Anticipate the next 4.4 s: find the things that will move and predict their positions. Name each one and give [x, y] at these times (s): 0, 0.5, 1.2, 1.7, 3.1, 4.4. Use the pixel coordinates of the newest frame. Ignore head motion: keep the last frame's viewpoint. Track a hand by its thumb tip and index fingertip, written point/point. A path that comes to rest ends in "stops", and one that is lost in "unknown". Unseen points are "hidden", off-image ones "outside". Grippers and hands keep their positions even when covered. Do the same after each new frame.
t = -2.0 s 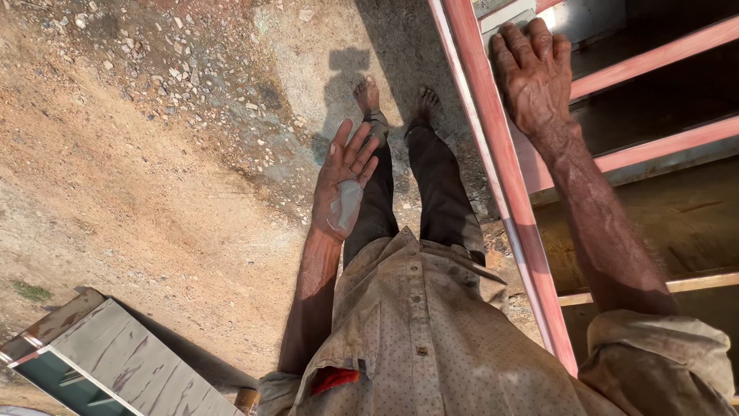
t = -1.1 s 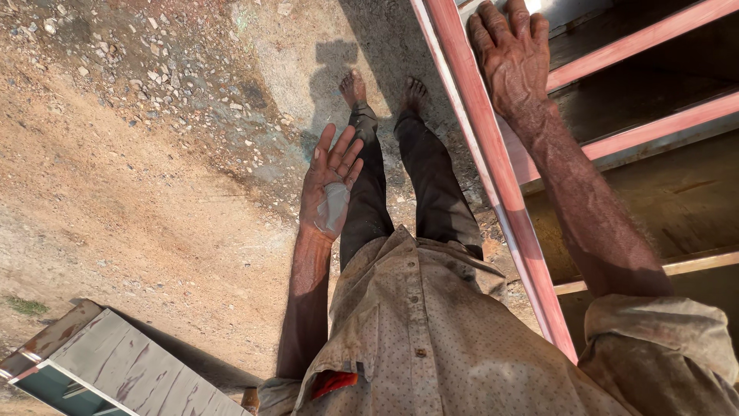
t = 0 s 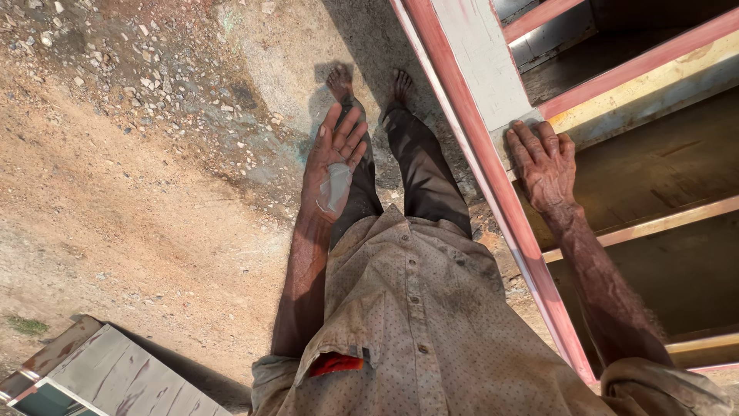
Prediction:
flat metal putty scraper: [520, 127] [486, 22] [503, 73] [528, 145] [485, 160] hidden
lump of grey putty: [336, 187] [328, 196] [326, 191] [339, 185] [390, 162] [308, 207]
left hand: [320, 134]/[338, 105] [307, 143]/[325, 115] [306, 139]/[325, 109] [328, 130]/[345, 102] [364, 99]/[394, 61] [284, 152]/[303, 128]
right hand: [514, 153]/[511, 130] [486, 45]/[482, 22] [502, 95]/[497, 75] [525, 166]/[522, 142] [486, 179]/[477, 134] [435, 21]/outside

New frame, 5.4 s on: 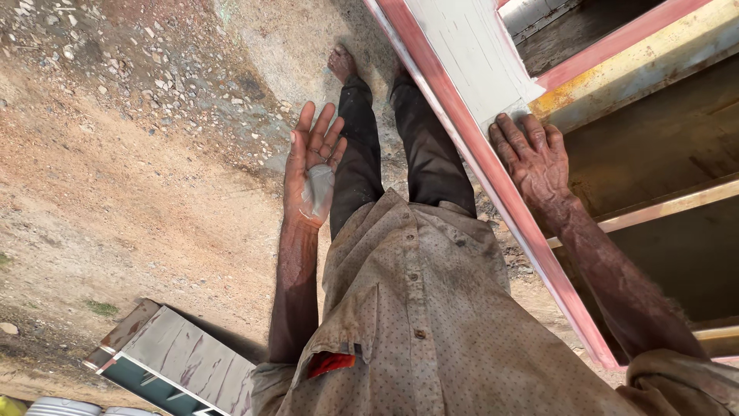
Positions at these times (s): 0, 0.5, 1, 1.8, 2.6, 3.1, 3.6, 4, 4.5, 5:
flat metal putty scraper: [508, 120] [537, 146] [384, 219] [566, 38] outside outside [493, 39] [542, 155] [457, 200] [431, 229]
lump of grey putty: [318, 190] [355, 182] [362, 173] [318, 184] [311, 211] [310, 211] [309, 208] [312, 197] [409, 166] [346, 178]
left hand: [291, 137]/[312, 106] [322, 127]/[338, 77] [273, 149]/[305, 77] [257, 131]/[299, 89] [259, 170]/[291, 133] [260, 170]/[291, 134] [258, 168]/[290, 129] [260, 156]/[296, 117] [342, 117]/[379, 71] [264, 130]/[304, 72]
right hand: [507, 158]/[495, 127] [539, 162]/[533, 120] [398, 221]/[374, 196] [562, 64]/[552, 36] [470, 4]/outside [476, 0]/outside [495, 64]/[484, 47] [554, 166]/[537, 145] [455, 203]/[440, 175] [417, 234]/[407, 215]

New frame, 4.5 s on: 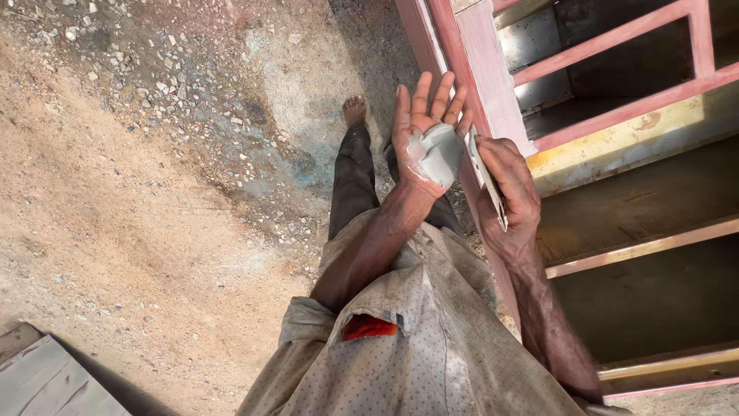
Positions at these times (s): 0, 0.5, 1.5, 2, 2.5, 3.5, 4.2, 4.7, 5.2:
flat metal putty scraper: [486, 177] [467, 190] [577, 140] [445, 26] [446, 24] [466, 87] [487, 145] [527, 174] [420, 188]
lump of grey putty: [436, 155] [389, 144] [356, 164] [337, 164] [334, 168] [331, 169] [334, 169] [365, 165] [378, 159]
left hand: [396, 94]/[429, 72] [335, 80]/[384, 43] [329, 104]/[373, 93] [300, 110]/[338, 96] [297, 116]/[334, 103] [293, 117]/[333, 101] [302, 112]/[341, 97] [347, 102]/[379, 85] [324, 110]/[362, 69]
right hand: [480, 184]/[480, 150] [447, 200]/[455, 169] [587, 165]/[594, 133] [453, 55]/[452, 25] [451, 54]/[448, 27] [461, 111]/[452, 95] [476, 179]/[471, 155] [527, 195]/[528, 161] [412, 200]/[421, 169]

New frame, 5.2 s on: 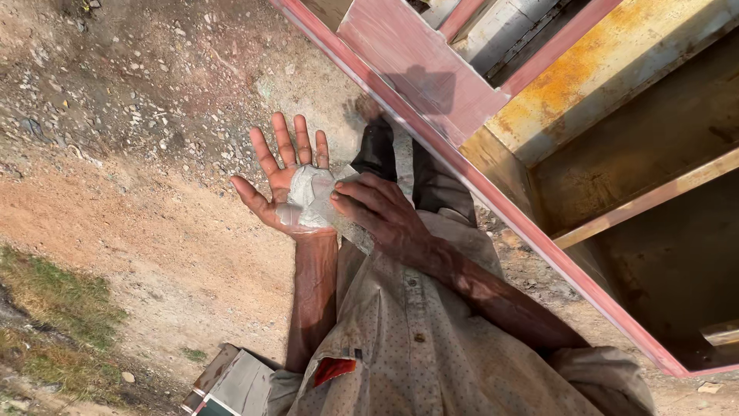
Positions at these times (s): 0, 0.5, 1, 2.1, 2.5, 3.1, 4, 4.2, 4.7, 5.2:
flat metal putty scraper: [350, 214] [355, 252] [447, 63] [419, 66] [526, 158] [399, 234] [549, 87] [571, 91] [497, 203] [496, 133]
lump of grey putty: [309, 196] [273, 205] [261, 224] [264, 220] [282, 207] [325, 175] [300, 189] [325, 188] [366, 155] [311, 194]
left hand: [230, 183]/[253, 126] [196, 175]/[253, 123] [190, 196]/[230, 148] [203, 194]/[238, 152] [221, 169]/[261, 127] [256, 125]/[302, 74] [243, 145]/[286, 102] [278, 134]/[322, 97] [312, 93]/[372, 52] [261, 146]/[304, 109]
right hand: [353, 225]/[335, 200] [370, 262]/[335, 241] [474, 87]/[444, 43] [432, 76]/[424, 58] [542, 173]/[522, 142] [419, 238]/[392, 219] [541, 104]/[563, 112] [559, 119]/[578, 138] [501, 217]/[492, 193] [521, 148]/[501, 121]

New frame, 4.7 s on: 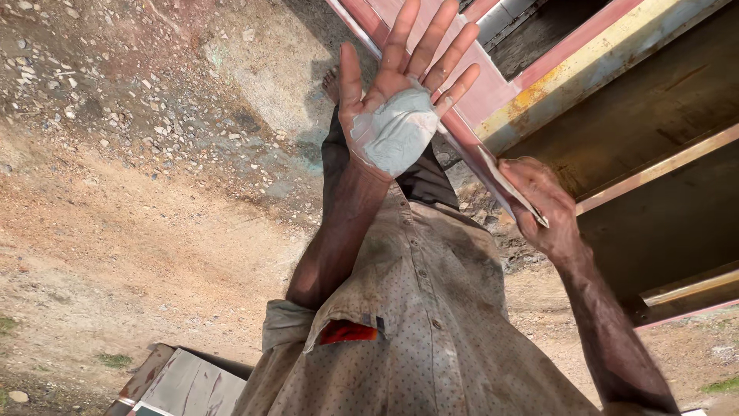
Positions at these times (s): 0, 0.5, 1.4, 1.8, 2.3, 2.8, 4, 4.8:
flat metal putty scraper: [512, 187] [509, 119] [512, 82] [467, 149] [458, 55] [447, 35] [395, 143] [418, 182]
lump of grey putty: [396, 131] [328, 169] [323, 175] [366, 158] [294, 181] [288, 189] [326, 174] [413, 177]
left hand: [346, 57]/[415, 19] [277, 113]/[326, 76] [266, 124]/[309, 75] [291, 99]/[349, 33] [222, 141]/[261, 87] [220, 151]/[255, 100] [252, 129]/[298, 65] [441, 134]/[430, 34]
right hand: [513, 201]/[509, 177] [530, 136]/[516, 107] [508, 97]/[505, 82] [461, 163]/[462, 145] [486, 58]/[464, 43] [475, 43]/[455, 25] [402, 157]/[391, 134] [425, 189]/[408, 169]

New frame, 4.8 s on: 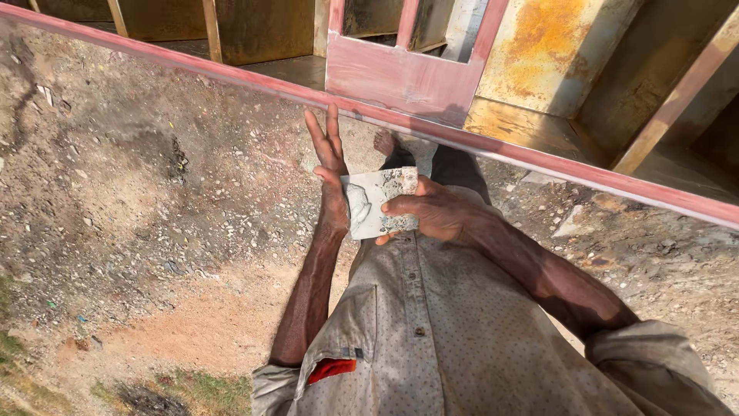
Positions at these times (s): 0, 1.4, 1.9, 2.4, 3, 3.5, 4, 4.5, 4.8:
flat metal putty scraper: [381, 202] [538, 158] [537, 134] [522, 121] [507, 120] [505, 117] [508, 118] [487, 113] [479, 101]
lump of grey putty: [357, 203] [394, 83] [374, 111] [378, 102] [381, 110] stops
left hand: [318, 174]/[311, 107] outside [390, 34]/[407, 33] [398, 26]/[408, 38] [403, 39]/[409, 51] [397, 37]/[407, 51] [397, 35]/[406, 51] [401, 40]/[412, 56] [402, 38]/[416, 53]
right hand: [385, 206]/[371, 196] [523, 168]/[516, 152] [529, 143]/[532, 137] [491, 114]/[531, 127] [474, 119]/[523, 121] [472, 117]/[519, 120] [481, 119]/[524, 122] [477, 114]/[497, 113] [458, 122]/[488, 106]

